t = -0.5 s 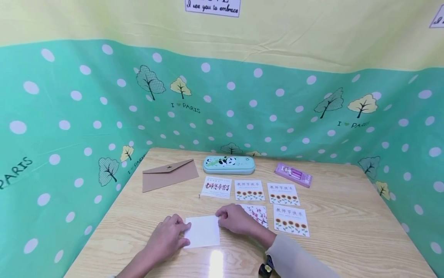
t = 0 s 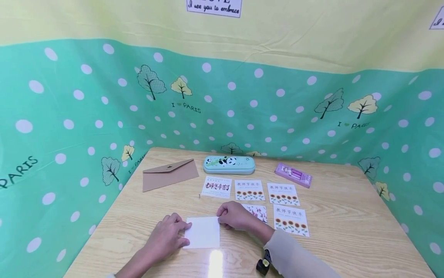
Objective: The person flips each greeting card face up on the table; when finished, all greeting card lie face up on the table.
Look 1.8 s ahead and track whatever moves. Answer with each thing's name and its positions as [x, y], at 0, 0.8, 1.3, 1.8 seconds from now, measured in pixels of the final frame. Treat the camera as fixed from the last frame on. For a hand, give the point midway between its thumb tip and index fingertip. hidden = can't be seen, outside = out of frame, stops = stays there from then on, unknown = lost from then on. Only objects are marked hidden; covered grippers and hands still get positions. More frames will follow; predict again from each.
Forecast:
white greeting card: [203, 232] [203, 233] [206, 222] [210, 206]
left hand: [187, 237] [187, 233] [187, 225] [194, 208]
right hand: [215, 223] [212, 223] [217, 213] [221, 212]

